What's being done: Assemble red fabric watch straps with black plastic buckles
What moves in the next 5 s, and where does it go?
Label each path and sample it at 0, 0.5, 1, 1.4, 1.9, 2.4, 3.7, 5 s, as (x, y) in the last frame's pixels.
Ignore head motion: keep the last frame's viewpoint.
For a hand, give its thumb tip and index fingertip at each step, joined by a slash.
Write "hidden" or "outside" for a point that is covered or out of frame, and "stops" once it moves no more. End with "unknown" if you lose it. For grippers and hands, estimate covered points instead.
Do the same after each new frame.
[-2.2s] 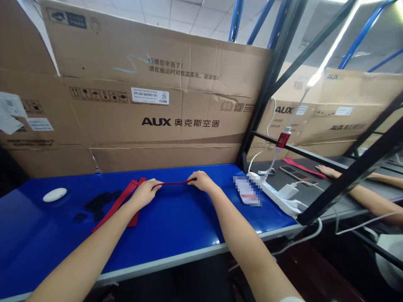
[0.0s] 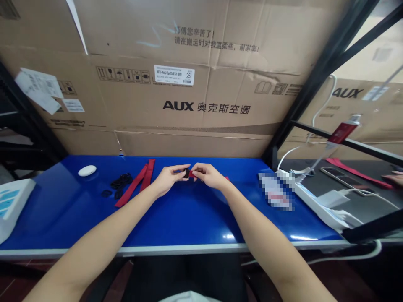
left hand: (187, 173)/(189, 166) (176, 175)/(173, 170) unknown

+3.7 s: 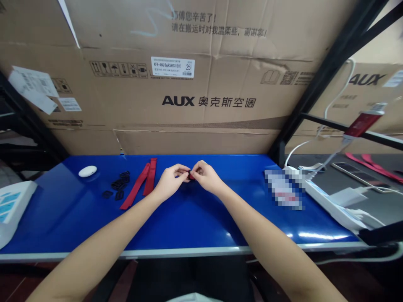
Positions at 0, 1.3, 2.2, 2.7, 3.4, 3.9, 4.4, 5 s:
red fabric strap: (191, 175) (191, 176) (187, 175) (185, 172) (189, 171) (190, 175) (191, 173) (222, 162)
black plastic buckle: (188, 176) (188, 178) (192, 175) (190, 171) (189, 171) (191, 175) (192, 165) (223, 157)
left hand: (191, 174)/(190, 171) (190, 171)/(184, 170) (194, 181)/(193, 171) (192, 179)/(191, 169) (189, 175)/(185, 168) (187, 173)/(183, 172) (191, 185)/(198, 180) (190, 181)/(185, 170)
right hand: (191, 173)/(194, 172) (192, 175)/(195, 180) (193, 175)/(194, 178) (192, 174)/(192, 168) (189, 177)/(191, 170) (190, 181)/(189, 174) (204, 173)/(202, 166) (199, 181)/(201, 166)

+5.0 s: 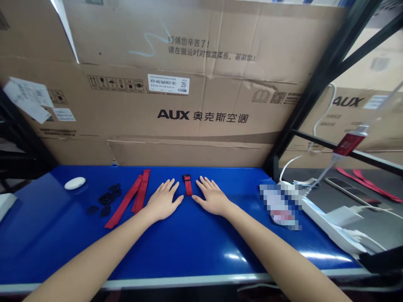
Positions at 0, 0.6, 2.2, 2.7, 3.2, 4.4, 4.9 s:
red fabric strap: hidden hidden (202, 199) (206, 198) (190, 194) (185, 196) (197, 185)
left hand: (183, 197)/(179, 184) (176, 194)/(171, 184) unknown
right hand: (193, 197)/(196, 180) (193, 197)/(195, 180) (189, 204)/(187, 199) (193, 196)/(196, 200) (192, 192)/(194, 195) (186, 196)/(186, 196) (193, 183)/(196, 185)

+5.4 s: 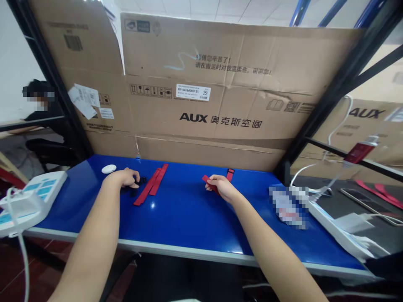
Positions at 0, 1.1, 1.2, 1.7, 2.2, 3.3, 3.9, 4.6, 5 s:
red fabric strap: (210, 183) (202, 185) (202, 185) (197, 183) stops
black plastic buckle: hidden (195, 182) (196, 182) (196, 184) (197, 185) (187, 180) (196, 186) (199, 182) (199, 184)
left hand: (138, 189)/(138, 183) (197, 182)/(195, 177) (197, 183)/(196, 179) (201, 187)/(200, 182) (199, 186)/(200, 182) (189, 179)/(186, 179) (196, 178)/(191, 177) (200, 186)/(200, 179) (200, 188)/(200, 179)
right hand: (207, 182)/(209, 183) (202, 184)/(203, 187) (202, 185)/(202, 187) (199, 182)/(201, 183) (200, 186)/(204, 188) (208, 184)/(208, 180) (201, 181)/(200, 177) (200, 182)/(204, 182) (202, 186)/(202, 182)

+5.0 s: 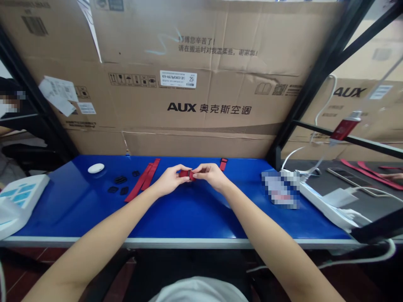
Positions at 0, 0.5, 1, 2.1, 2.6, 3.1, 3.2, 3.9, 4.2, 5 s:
red fabric strap: (188, 174) (189, 176) (189, 175) (191, 175) (190, 177) (186, 175) (188, 173) (188, 176) (191, 177) (195, 177)
right hand: (193, 176)/(194, 173) (194, 177)/(198, 174) (193, 176)/(195, 172) (190, 180)/(188, 170) (192, 184)/(190, 171) (214, 180)/(212, 181) (209, 185)/(207, 178) (190, 182)/(187, 172) (192, 183)/(189, 175) (192, 182)/(191, 174)

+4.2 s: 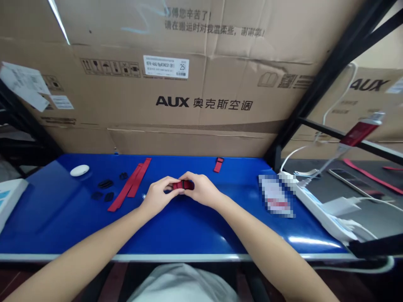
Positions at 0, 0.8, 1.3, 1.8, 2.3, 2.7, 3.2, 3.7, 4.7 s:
red fabric strap: (181, 185) (186, 184) (184, 183) (186, 177) stops
black plastic buckle: (183, 185) (187, 184) (190, 180) (185, 172) (186, 168) stops
left hand: (183, 190)/(182, 184) (182, 184)/(180, 180) (178, 188)/(180, 185) (187, 188)/(190, 185) (188, 184)/(190, 181) (185, 186)/(183, 172) unknown
right hand: (183, 191)/(180, 182) (182, 190)/(182, 180) (191, 185)/(189, 174) (205, 175)/(211, 169) (203, 179)/(205, 166) (188, 184)/(194, 170) unknown

